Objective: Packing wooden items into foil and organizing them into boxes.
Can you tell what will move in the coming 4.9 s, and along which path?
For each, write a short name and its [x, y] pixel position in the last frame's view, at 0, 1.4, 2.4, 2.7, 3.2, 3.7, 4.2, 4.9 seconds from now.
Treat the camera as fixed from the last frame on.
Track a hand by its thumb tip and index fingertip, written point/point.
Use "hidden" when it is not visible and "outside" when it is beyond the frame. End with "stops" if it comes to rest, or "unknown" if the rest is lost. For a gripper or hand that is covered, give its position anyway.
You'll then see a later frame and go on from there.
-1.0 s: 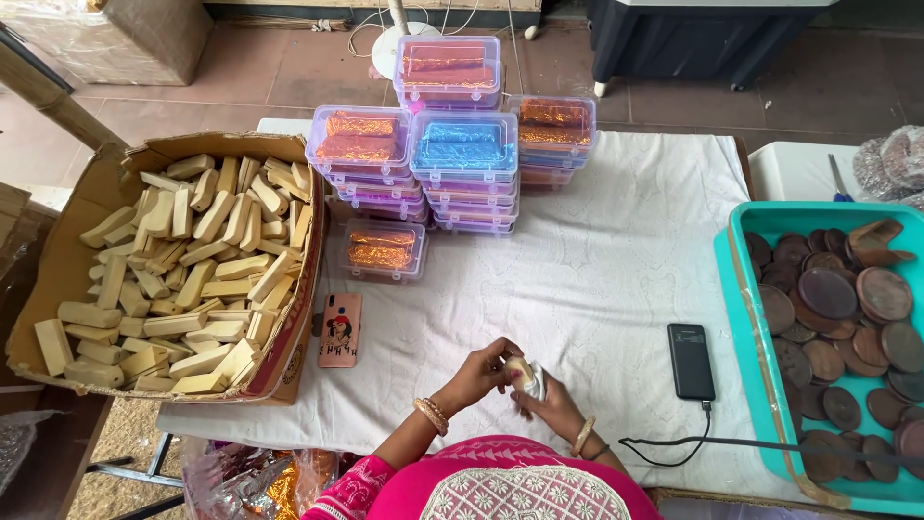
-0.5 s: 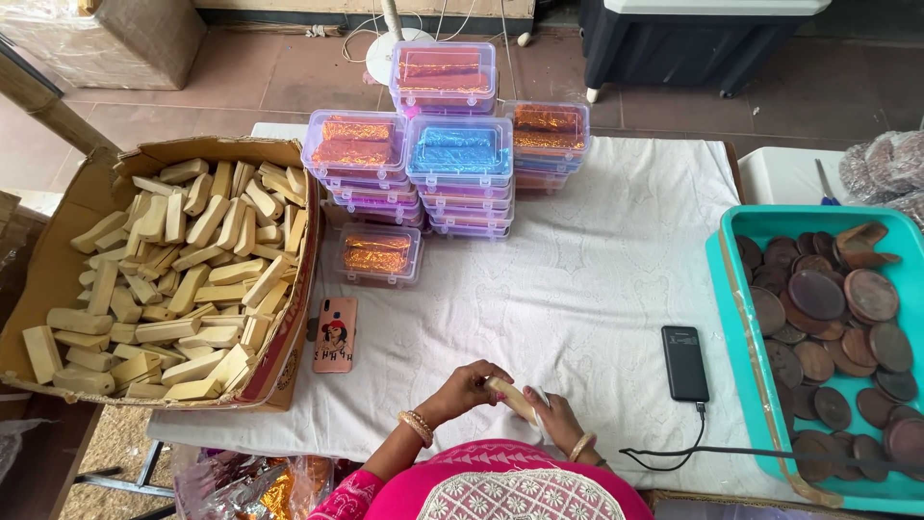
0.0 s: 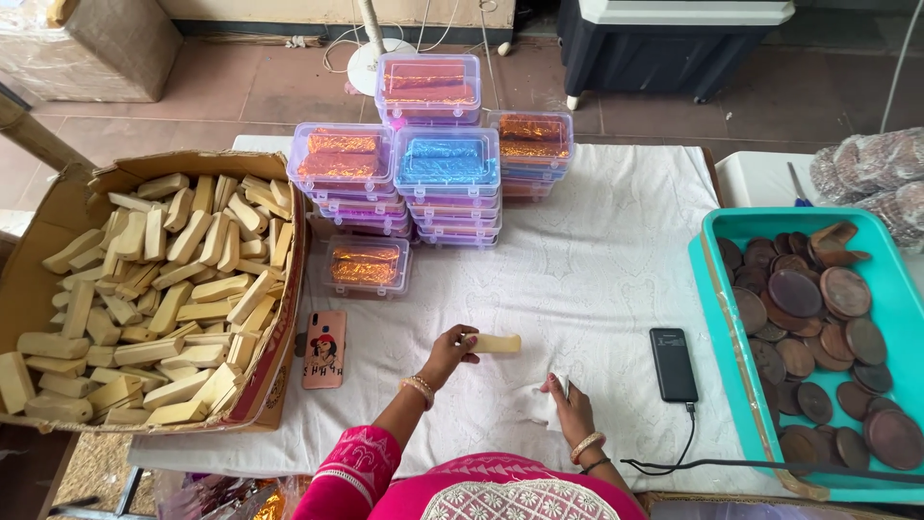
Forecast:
small white cloth: [560, 387] [384, 437] [411, 410] [412, 420] [390, 453] [384, 434] [400, 364] [402, 371]
clear plastic box of orange foil packs: [531, 140] [540, 143] [602, 233] [509, 313] [363, 269] [339, 263] [346, 249] [346, 249]
clear plastic box of purple foil packs: hidden hidden [521, 156] [521, 156] [521, 156] [521, 156] [521, 156] [512, 136]
left hand: [474, 337]/[478, 332] [386, 421]/[394, 415] [409, 419]/[413, 407] [414, 428]/[420, 417] [390, 460]/[392, 448] [386, 440]/[389, 430] [416, 380]/[410, 361] [420, 389]/[414, 367]
right hand: [551, 377]/[544, 395] [576, 147]/[575, 156] [641, 259]/[633, 256] [554, 327]/[547, 326] [400, 277]/[414, 275] [374, 271]/[393, 272] [519, 270]/[513, 267] [545, 162]/[543, 177]

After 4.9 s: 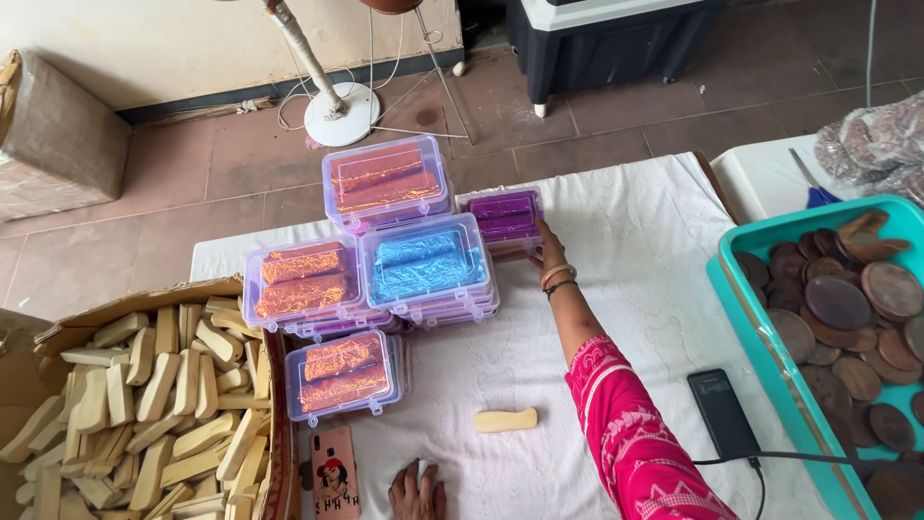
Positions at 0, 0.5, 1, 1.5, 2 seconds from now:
clear plastic box of purple foil packs: [504, 218] [515, 217] [553, 237] [553, 381] [318, 423]
right hand: [540, 217]/[540, 226] [543, 223]/[544, 230] [584, 240]/[596, 240] [620, 377]/[608, 367] [419, 380]/[425, 358]

